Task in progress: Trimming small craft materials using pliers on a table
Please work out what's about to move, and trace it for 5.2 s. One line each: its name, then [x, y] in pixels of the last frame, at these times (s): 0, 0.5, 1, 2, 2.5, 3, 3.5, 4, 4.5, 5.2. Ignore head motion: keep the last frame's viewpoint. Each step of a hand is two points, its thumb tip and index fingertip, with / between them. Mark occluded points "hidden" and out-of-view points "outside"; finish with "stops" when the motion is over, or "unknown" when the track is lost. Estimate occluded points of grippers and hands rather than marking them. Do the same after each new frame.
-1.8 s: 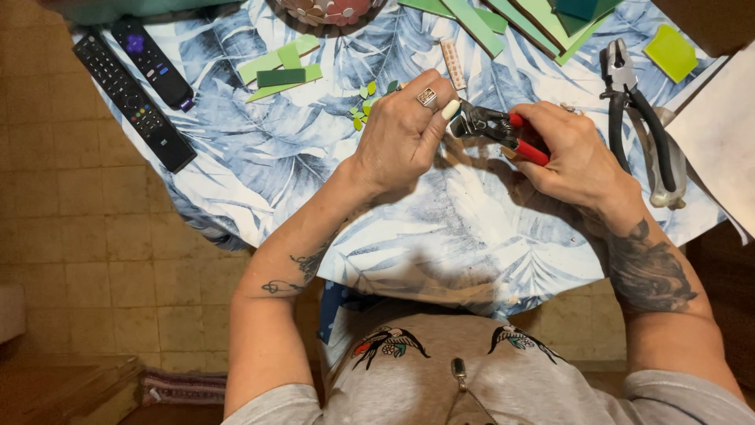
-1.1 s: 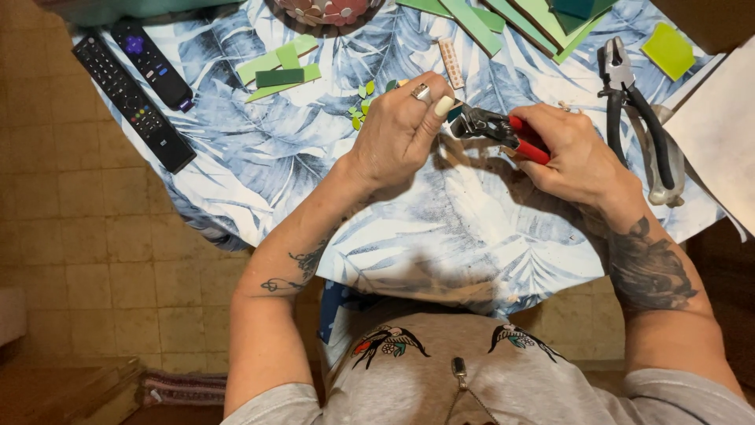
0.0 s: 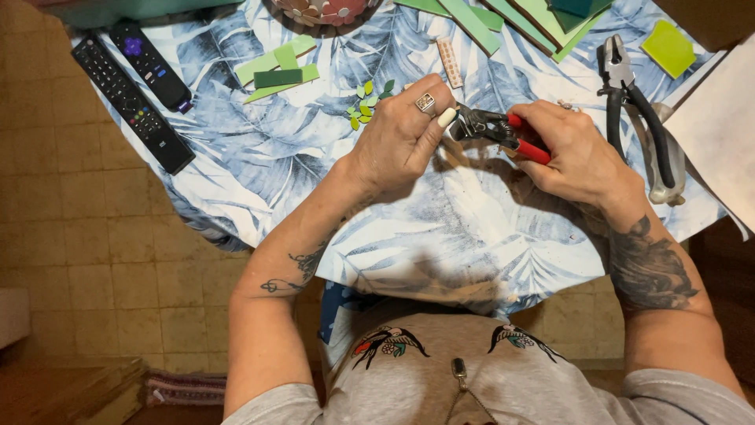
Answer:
red-handled mosaic nippers: [493, 126] [494, 129] [495, 129] [495, 132] [493, 133] [492, 136] [493, 136] [493, 138] [502, 131] [528, 92]
left hand: [447, 113]/[441, 123] [446, 116]/[443, 129] [440, 117]/[437, 133] [449, 121]/[435, 136] [449, 130]/[434, 130] [440, 136]/[430, 133] [440, 139]/[429, 135] [429, 144]/[429, 138] [446, 120]/[439, 131] [432, 102]/[444, 145]
right hand: [524, 161]/[512, 117] [526, 160]/[514, 126] [533, 155]/[524, 136] [527, 161]/[510, 121] [520, 163]/[508, 123] [524, 166]/[508, 126] [518, 164]/[507, 124] [522, 166]/[506, 128] [527, 154]/[521, 135] [534, 132]/[535, 105]

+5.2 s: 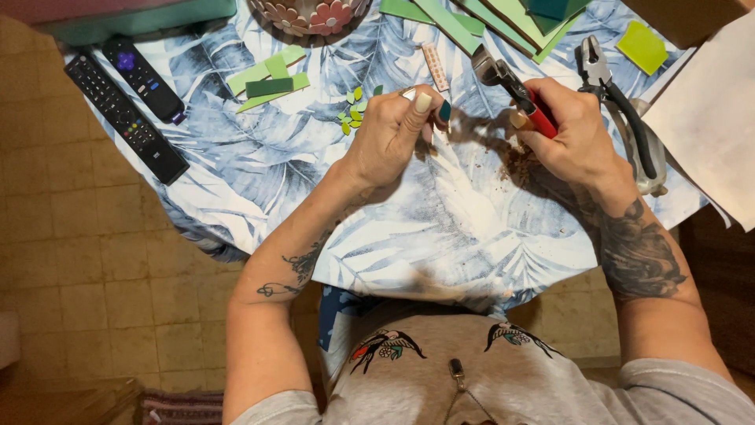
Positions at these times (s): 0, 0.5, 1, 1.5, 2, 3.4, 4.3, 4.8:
red-handled mosaic nippers: [514, 90] [509, 94] [546, 79] [531, 87] [538, 95] [525, 116] [487, 115] [479, 121]
small dark teal glass piece: [445, 111] [447, 109] [469, 96] [388, 79] [480, 132] [475, 140] [433, 99] [439, 102]
left hand: [423, 99]/[436, 142] [416, 101]/[448, 125] [413, 96]/[474, 103] [381, 69]/[383, 85] [468, 132]/[479, 149] [465, 132]/[456, 187] [419, 95]/[424, 119] [423, 94]/[430, 120]
right hand: [523, 128]/[522, 102] [514, 123]/[518, 103] [512, 118]/[524, 105] [513, 121]/[515, 106] [488, 143]/[500, 110] [495, 152]/[494, 118] [507, 149]/[499, 109] [500, 151]/[490, 115]

